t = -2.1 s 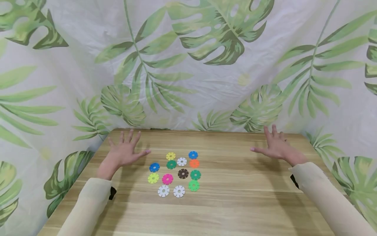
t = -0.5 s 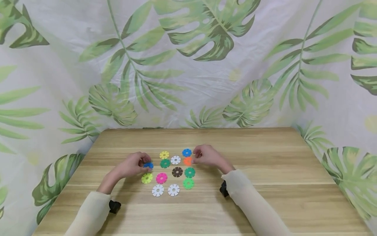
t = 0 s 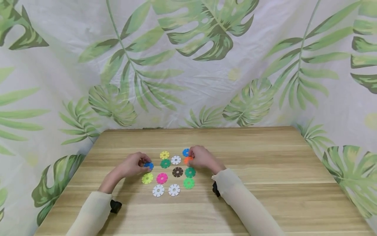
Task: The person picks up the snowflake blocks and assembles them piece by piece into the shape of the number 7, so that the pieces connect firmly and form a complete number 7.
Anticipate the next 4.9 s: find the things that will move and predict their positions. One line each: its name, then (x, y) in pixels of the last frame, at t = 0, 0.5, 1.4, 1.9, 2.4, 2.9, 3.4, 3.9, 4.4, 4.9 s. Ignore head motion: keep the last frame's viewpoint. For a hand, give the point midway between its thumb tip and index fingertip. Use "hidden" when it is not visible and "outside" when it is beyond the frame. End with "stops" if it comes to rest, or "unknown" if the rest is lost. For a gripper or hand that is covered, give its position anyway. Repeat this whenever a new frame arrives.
blue snowflake block: (148, 166) (149, 166) (154, 163) (172, 164) (181, 165) (185, 166) (186, 168) (188, 168) stops
orange snowflake block: (188, 161) (189, 161) (191, 161) (192, 159) (194, 161) (194, 164) (194, 166) stops
left hand: (145, 166) (144, 166) (148, 160) (163, 162) (172, 163) (176, 164) (178, 165) (179, 165) stops
right hand: (182, 160) (183, 161) (186, 158) (187, 157) (190, 161) (190, 164) (190, 166) (190, 167) stops

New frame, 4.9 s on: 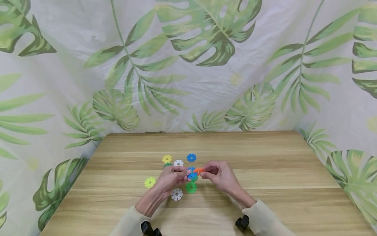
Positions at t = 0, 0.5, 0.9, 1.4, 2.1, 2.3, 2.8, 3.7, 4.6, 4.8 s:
orange snowflake block: (199, 171) (201, 172) (203, 172) stops
lime-yellow snowflake block: (150, 183) (150, 183) (150, 183) (150, 183) (151, 181) (151, 181) (151, 181) (182, 172) (186, 171) (188, 172)
left hand: (184, 170) (185, 173) (170, 175) (149, 175) (147, 180) (146, 181) (145, 181) (172, 170) (177, 170) (178, 171)

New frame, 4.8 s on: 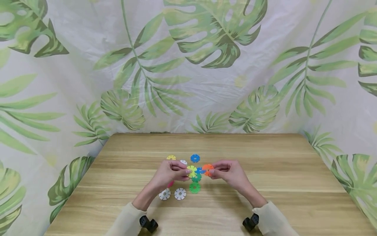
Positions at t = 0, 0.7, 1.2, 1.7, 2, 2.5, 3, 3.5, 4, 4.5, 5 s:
blue snowflake block: (200, 171) (203, 174) (203, 173) (205, 171) (209, 168) (210, 168) stops
orange snowflake block: (209, 170) (210, 172) (211, 171) (212, 170) (217, 167) (218, 166) stops
lime-yellow snowflake block: (192, 172) (196, 175) (196, 175) (197, 172) (201, 168) stops
white snowflake block: (165, 195) (165, 195) (165, 195) (165, 195) (165, 195) (165, 195) (164, 193) (165, 192) (172, 189) (188, 174) (193, 168)
left hand: (183, 171) (187, 174) (187, 173) (187, 171) (176, 177) (161, 192) (161, 193) (159, 193) (166, 186) (179, 171) (183, 166)
right hand: (203, 169) (205, 171) (205, 170) (206, 168) (211, 166) (212, 164) stops

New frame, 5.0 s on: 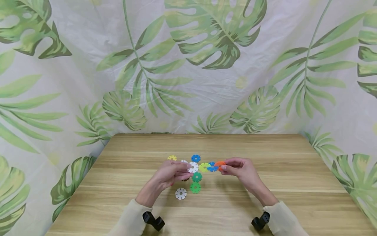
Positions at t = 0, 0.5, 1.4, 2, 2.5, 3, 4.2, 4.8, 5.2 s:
yellow snowflake block: (172, 158) (172, 158) (172, 158) (172, 158) (172, 158) (172, 158) (172, 158) (175, 159) (182, 165)
left hand: (184, 166) (187, 167) (187, 168) (185, 169) (170, 159) (165, 155) (166, 158) (168, 157) (173, 164)

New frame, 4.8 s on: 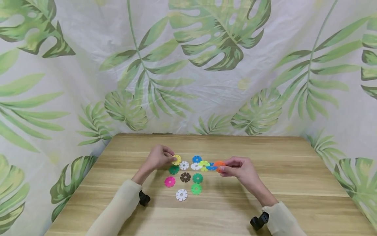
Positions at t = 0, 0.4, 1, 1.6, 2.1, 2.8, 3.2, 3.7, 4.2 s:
blue snowflake block: (212, 167) (212, 167) (214, 167) (211, 171) (211, 172) (211, 173) (209, 175) (209, 184) (212, 178)
orange snowflake block: (220, 166) (220, 166) (222, 166) (219, 169) (219, 172) (219, 172) (218, 176) (215, 188) (216, 185)
lime-yellow snowflake block: (204, 166) (204, 165) (206, 167) (204, 170) (203, 172) (204, 173) (202, 174) (202, 178) (208, 170)
white snowflake block: (196, 167) (196, 166) (198, 167) (196, 171) (196, 172) (196, 174) (195, 174) (197, 174) (204, 164)
yellow snowflake block: (176, 160) (184, 167) (187, 170) (187, 172) (188, 173) (189, 175) (188, 173) (191, 170) (200, 158)
left hand: (169, 157) (175, 165) (178, 168) (180, 169) (180, 170) (182, 172) (181, 170) (185, 165) (177, 164)
right hand: (213, 166) (214, 165) (215, 167) (213, 169) (213, 171) (213, 172) (212, 177) (210, 187) (211, 185)

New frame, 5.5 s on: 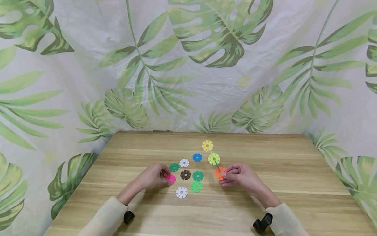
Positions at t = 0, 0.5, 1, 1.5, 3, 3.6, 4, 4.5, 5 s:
blue snowflake block: (217, 167) (216, 166) (213, 166) (210, 163) (209, 164) (207, 164) (209, 165) (205, 167) (207, 162)
orange snowflake block: (221, 174) (220, 174) (216, 174) (212, 170) (210, 170) (208, 172) (210, 172) (207, 174) (208, 169)
lime-yellow snowflake block: (214, 159) (213, 159) (210, 159) (207, 155) (208, 157) (206, 157) (206, 158) (203, 159) (205, 154)
white snowflake block: (211, 152) (210, 152) (207, 151) (206, 148) (206, 152) (204, 150) (205, 151) (201, 153) (203, 148)
yellow snowflake block: (207, 146) (206, 146) (203, 145) (204, 140) (205, 147) (203, 144) (203, 145) (199, 147) (202, 143)
pink snowflake block: (170, 179) (170, 179) (175, 172) (191, 170) (200, 172) (201, 171) (203, 172) (201, 174) (201, 169)
left hand: (164, 179) (163, 180) (171, 172) (184, 170) (192, 174) (193, 172) (194, 173) (192, 175) (193, 170)
right hand: (215, 174) (214, 174) (210, 173) (206, 170) (205, 169) (203, 170) (204, 171) (201, 173) (203, 167)

